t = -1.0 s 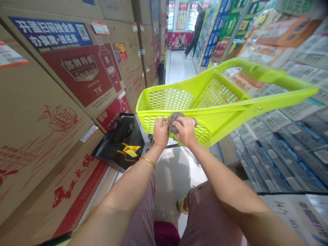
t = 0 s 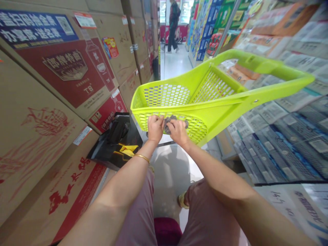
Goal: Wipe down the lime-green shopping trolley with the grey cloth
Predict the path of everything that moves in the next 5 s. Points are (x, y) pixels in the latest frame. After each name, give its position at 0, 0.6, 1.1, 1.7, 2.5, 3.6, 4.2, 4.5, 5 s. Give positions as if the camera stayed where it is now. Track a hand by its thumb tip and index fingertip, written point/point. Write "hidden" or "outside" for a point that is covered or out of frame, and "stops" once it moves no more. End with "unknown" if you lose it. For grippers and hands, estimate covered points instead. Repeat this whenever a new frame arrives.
grey cloth: (172, 124) (175, 117) (172, 125) (175, 122) (172, 130) (173, 128) (173, 127) (176, 117) (172, 133)
right hand: (169, 128)/(165, 125) (174, 120)/(170, 115) (169, 130)/(166, 127) (174, 123)/(170, 120) (169, 134)/(166, 133) (170, 131)/(166, 130) (171, 131)/(165, 129) (177, 120)/(172, 115) (169, 139)/(166, 137)

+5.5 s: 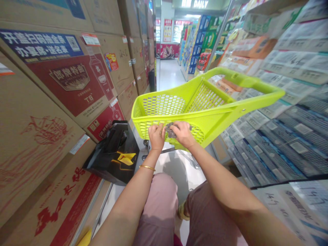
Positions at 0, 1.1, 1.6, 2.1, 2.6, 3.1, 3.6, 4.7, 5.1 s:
grey cloth: (173, 130) (180, 123) (177, 135) (179, 132) (183, 126) (179, 124) (177, 136) (177, 134) (176, 139)
left hand: (165, 127)/(164, 125) (171, 128)/(173, 127) (173, 127)/(173, 124) (170, 129)/(172, 125) (170, 132)/(171, 128) (172, 131)/(171, 127) (171, 132)/(172, 127) (170, 134)/(170, 128) (171, 132)/(169, 127)
right hand: (173, 130)/(168, 128) (179, 127)/(176, 123) (174, 140)/(171, 138) (180, 133)/(175, 129) (183, 128)/(180, 123) (178, 128)/(174, 122) (176, 139)/(172, 137) (175, 138)/(171, 135) (173, 143)/(170, 143)

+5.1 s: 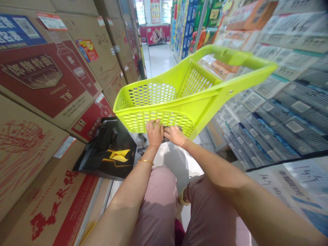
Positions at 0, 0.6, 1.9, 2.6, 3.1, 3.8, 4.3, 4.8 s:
grey cloth: (169, 131) (168, 117) (169, 117) (167, 130) (176, 114) (177, 115) (175, 128) (175, 126)
left hand: (162, 125)/(160, 119) (162, 126)/(160, 120) (161, 126)/(160, 121) (161, 125)/(159, 120) (161, 126)/(159, 120) (169, 124)/(170, 120) (168, 122)/(170, 118) (166, 124)/(170, 118)
right hand: (165, 136)/(164, 136) (168, 119)/(164, 115) (168, 121)/(163, 116) (167, 133)/(162, 131) (178, 119)/(173, 110) (180, 118)/(174, 111) (173, 133)/(170, 131) (175, 127)/(171, 124)

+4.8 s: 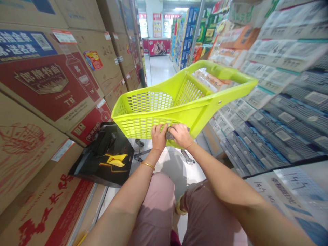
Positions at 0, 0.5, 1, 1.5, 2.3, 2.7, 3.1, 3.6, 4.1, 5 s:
grey cloth: (172, 132) (172, 123) (172, 138) (171, 124) (170, 138) (169, 127) (170, 129) (170, 138) (175, 122) (172, 131)
right hand: (172, 133)/(168, 130) (173, 125)/(169, 120) (169, 141)/(168, 141) (172, 126)/(168, 120) (167, 142)/(166, 142) (170, 129)/(166, 122) (170, 132)/(167, 128) (168, 142)/(166, 141) (176, 125)/(172, 119) (172, 132)/(167, 128)

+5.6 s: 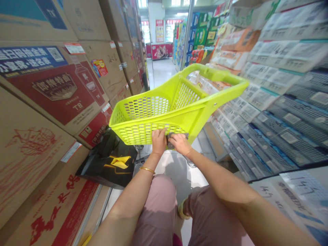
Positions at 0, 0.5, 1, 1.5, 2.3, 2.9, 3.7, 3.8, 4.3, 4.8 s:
lime-green shopping trolley: (169, 113) (169, 114) (168, 113) (170, 113) (176, 113) (177, 114) (178, 114) stops
grey cloth: (172, 139) (171, 131) (163, 119) (182, 112) (174, 114) (171, 115) (175, 114) (169, 115) (156, 119) (169, 115)
left hand: (163, 134)/(167, 129) (163, 136)/(166, 129) (156, 123)/(154, 113) (163, 118)/(163, 116) (165, 120)/(166, 118) (166, 120)/(167, 119) (150, 122)/(151, 120) (149, 121)/(151, 119) (150, 124)/(151, 120) (151, 123)/(152, 119)
right hand: (172, 142)/(168, 141) (171, 132)/(166, 129) (162, 125)/(159, 117) (185, 118)/(180, 112) (174, 119)/(171, 113) (170, 118)/(170, 113) (172, 116)/(173, 112) (166, 117)/(167, 113) (155, 125)/(155, 118) (167, 117)/(168, 113)

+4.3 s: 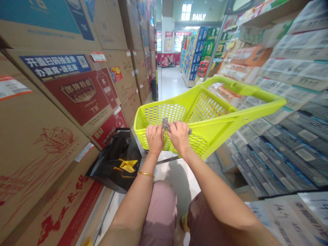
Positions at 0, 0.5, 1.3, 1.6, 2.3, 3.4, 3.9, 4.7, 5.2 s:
grey cloth: (169, 126) (183, 123) (181, 123) (178, 124) (174, 124) (170, 125) (165, 126) (178, 123) (161, 126)
left hand: (163, 130)/(163, 126) (164, 129)/(164, 125) (165, 130)/(164, 126) (165, 130)/(164, 126) (151, 129)/(153, 127) (153, 131)/(155, 130) (151, 131)/(155, 132) stops
right hand: (168, 131)/(168, 124) (181, 125)/(182, 121) (180, 128)/(181, 122) (177, 127)/(178, 123) (173, 128)/(175, 124) (169, 129)/(172, 125) (162, 129)/(164, 126) (176, 127)/(178, 122) (159, 130)/(160, 125)

